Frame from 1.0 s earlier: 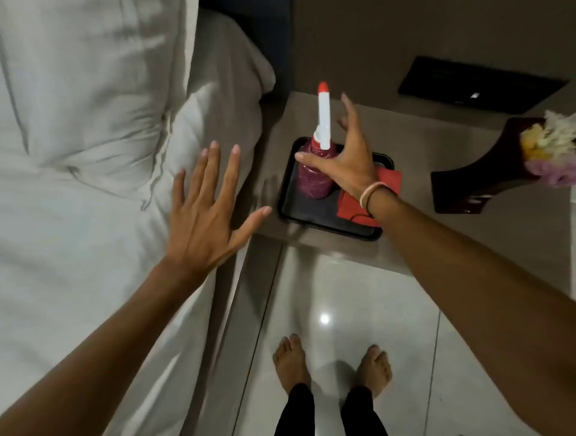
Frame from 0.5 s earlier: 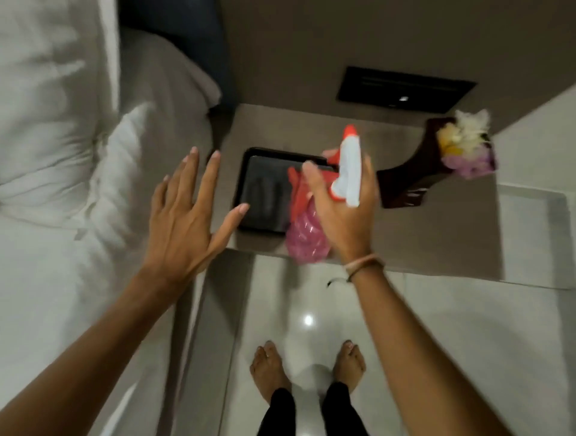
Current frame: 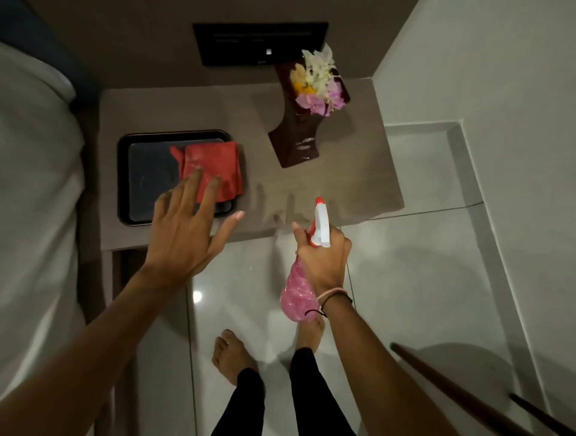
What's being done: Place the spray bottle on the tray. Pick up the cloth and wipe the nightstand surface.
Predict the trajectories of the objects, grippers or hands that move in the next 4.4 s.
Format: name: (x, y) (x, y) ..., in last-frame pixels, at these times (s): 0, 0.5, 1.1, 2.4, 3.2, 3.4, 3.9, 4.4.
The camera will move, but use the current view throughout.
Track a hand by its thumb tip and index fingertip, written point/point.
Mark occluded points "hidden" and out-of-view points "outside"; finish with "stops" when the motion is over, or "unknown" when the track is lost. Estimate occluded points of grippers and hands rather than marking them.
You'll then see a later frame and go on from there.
pink spray bottle: (308, 274) (262, 265) (82, 161) (181, 141) stops
red cloth: (212, 169) (212, 169) (212, 169) (212, 169) (196, 190) (193, 191) (268, 200) (340, 139)
dark red vase with flowers: (301, 117) (301, 117) (301, 117) (301, 117) (301, 117) (301, 117) (301, 125) (302, 102)
left hand: (237, 217)/(213, 186) (170, 220)/(141, 184) (67, 253)/(47, 224) (317, 114)/(327, 71) (318, 111)/(329, 69) (319, 110)/(330, 68) (317, 116)/(330, 70) (313, 75)/(324, 40)
right hand: (294, 224)/(304, 235) (245, 223)/(259, 220) (71, 135)/(93, 113) (249, 209)/(260, 196) (194, 183)/(211, 171) (201, 178)/(212, 165) (255, 203)/(266, 190) (314, 164)/(349, 137)

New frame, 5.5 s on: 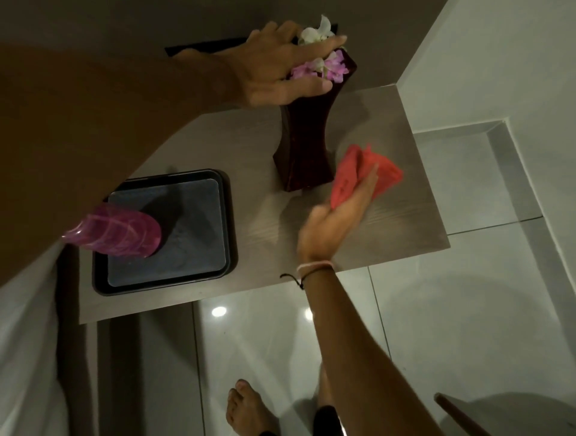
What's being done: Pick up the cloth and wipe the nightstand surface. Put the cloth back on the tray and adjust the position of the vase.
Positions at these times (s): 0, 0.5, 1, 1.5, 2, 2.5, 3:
red cloth: (362, 176) (293, 195) (318, 187) (305, 267) (302, 265) (192, 227) (182, 231)
dark red vase with flowers: (308, 124) (309, 122) (310, 128) (317, 158) (314, 154) stops
left hand: (321, 85)/(334, 38) (322, 89)/(335, 39) (325, 95)/(337, 42) (334, 141)/(352, 82) (292, 144)/(234, 73) (177, 231)/(164, 208) (243, 231)/(228, 180)
right hand: (327, 209)/(371, 174) (282, 222)/(292, 182) (284, 207)/(321, 170) (304, 261)/(307, 247) (320, 258)/(308, 237) (214, 215)/(215, 204) (314, 226)/(347, 194)

